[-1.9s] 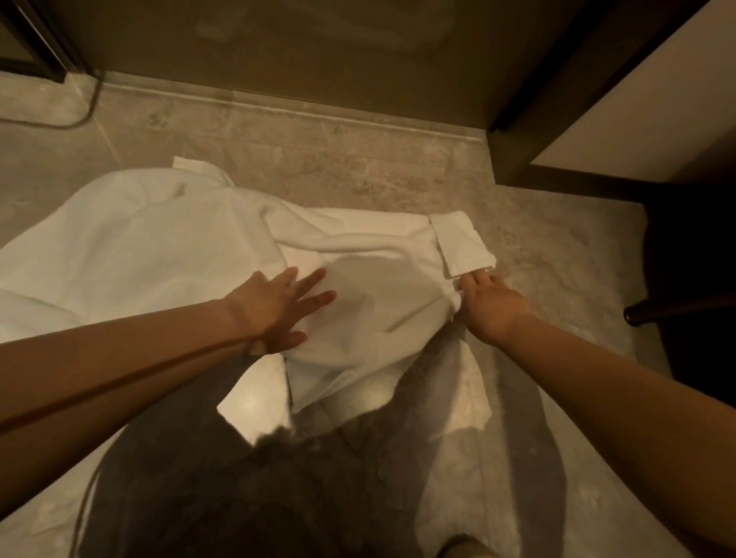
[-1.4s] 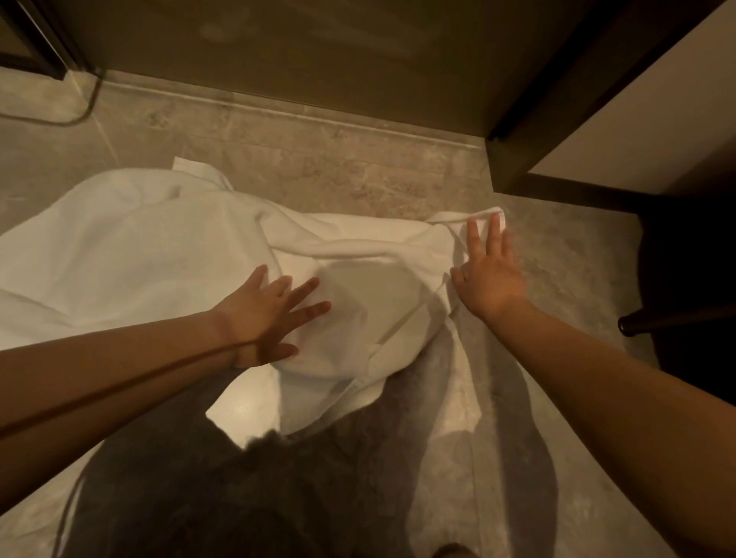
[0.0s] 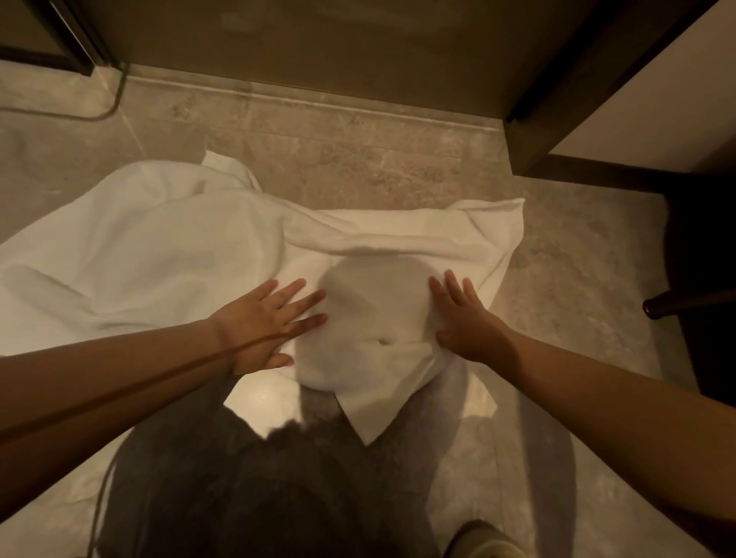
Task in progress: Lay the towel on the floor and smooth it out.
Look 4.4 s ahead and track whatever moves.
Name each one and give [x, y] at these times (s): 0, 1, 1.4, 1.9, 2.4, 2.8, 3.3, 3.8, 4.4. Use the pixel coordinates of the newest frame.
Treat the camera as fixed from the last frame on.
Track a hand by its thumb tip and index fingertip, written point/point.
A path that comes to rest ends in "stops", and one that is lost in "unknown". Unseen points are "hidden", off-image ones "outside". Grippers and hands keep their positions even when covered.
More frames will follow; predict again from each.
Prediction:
white towel: [265, 274] [286, 309] [302, 316] [305, 315] [312, 319] [309, 316] [310, 323] [308, 317] [313, 324]
left hand: [300, 359]/[331, 312] [297, 411]/[330, 359] [323, 266]/[324, 214] [303, 228]/[312, 210] [296, 249]/[302, 238] [307, 241]/[309, 239] [312, 256]/[312, 234] [308, 229]/[311, 223] [307, 265]/[330, 242]
right hand: [439, 333]/[435, 277] [423, 367]/[432, 292] [399, 271]/[415, 218] [417, 223]/[408, 208] [439, 226]/[428, 221] [446, 229]/[442, 226] [454, 222]/[453, 210] [488, 191]/[485, 187] [447, 238]/[453, 213]

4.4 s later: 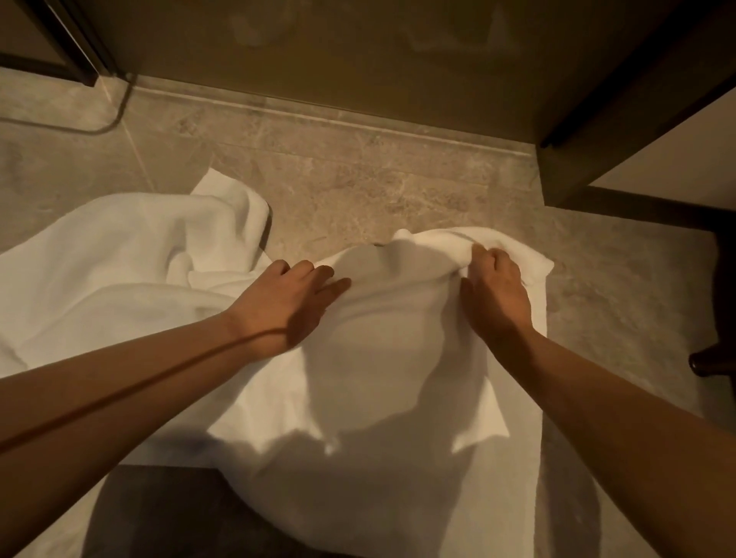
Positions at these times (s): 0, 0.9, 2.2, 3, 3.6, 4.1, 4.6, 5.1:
white towel: [316, 368] [326, 355] [306, 366] [292, 372] [287, 367] [290, 357] [294, 353] [298, 352]
left hand: [313, 304]/[340, 278] [323, 304]/[334, 254] [265, 260]/[274, 232] [237, 239]/[236, 207] [215, 236]/[193, 198] [253, 255]/[246, 211] [274, 314]/[281, 258] [246, 365]/[254, 310]
right hand: [471, 276]/[478, 249] [467, 259]/[509, 236] [341, 292]/[350, 250] [337, 305]/[355, 258] [328, 316]/[344, 268] [328, 283]/[342, 242] [364, 319]/[393, 268] [393, 351]/[427, 300]

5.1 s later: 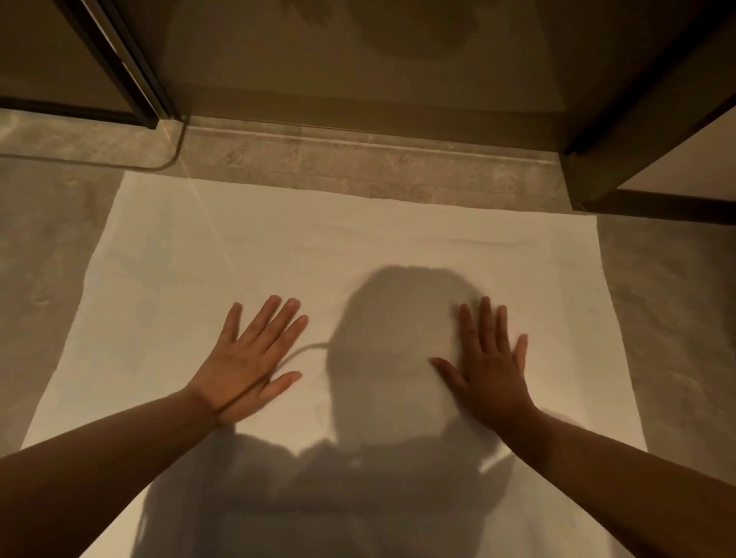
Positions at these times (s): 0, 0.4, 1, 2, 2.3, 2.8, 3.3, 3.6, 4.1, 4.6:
white towel: [345, 359] [352, 360] [359, 365] [358, 356] [355, 354] [357, 334] [355, 331] [357, 331] [362, 343] [344, 346]
left hand: [299, 372]/[302, 322] [312, 399]/[300, 333] [303, 432]/[313, 328] [359, 397]/[360, 326] [355, 403]/[357, 328] [364, 337]/[351, 285] [364, 338]/[354, 284] [365, 338]/[353, 285] [349, 319]/[338, 275] [224, 269]/[218, 229]
right hand: [435, 356]/[464, 306] [449, 372]/[477, 313] [463, 403]/[483, 320] [386, 392]/[397, 326] [473, 352]/[493, 304] [432, 278]/[446, 232] [531, 248]/[560, 225] [482, 299]/[491, 262] [447, 293]/[467, 252] [314, 294]/[324, 248]

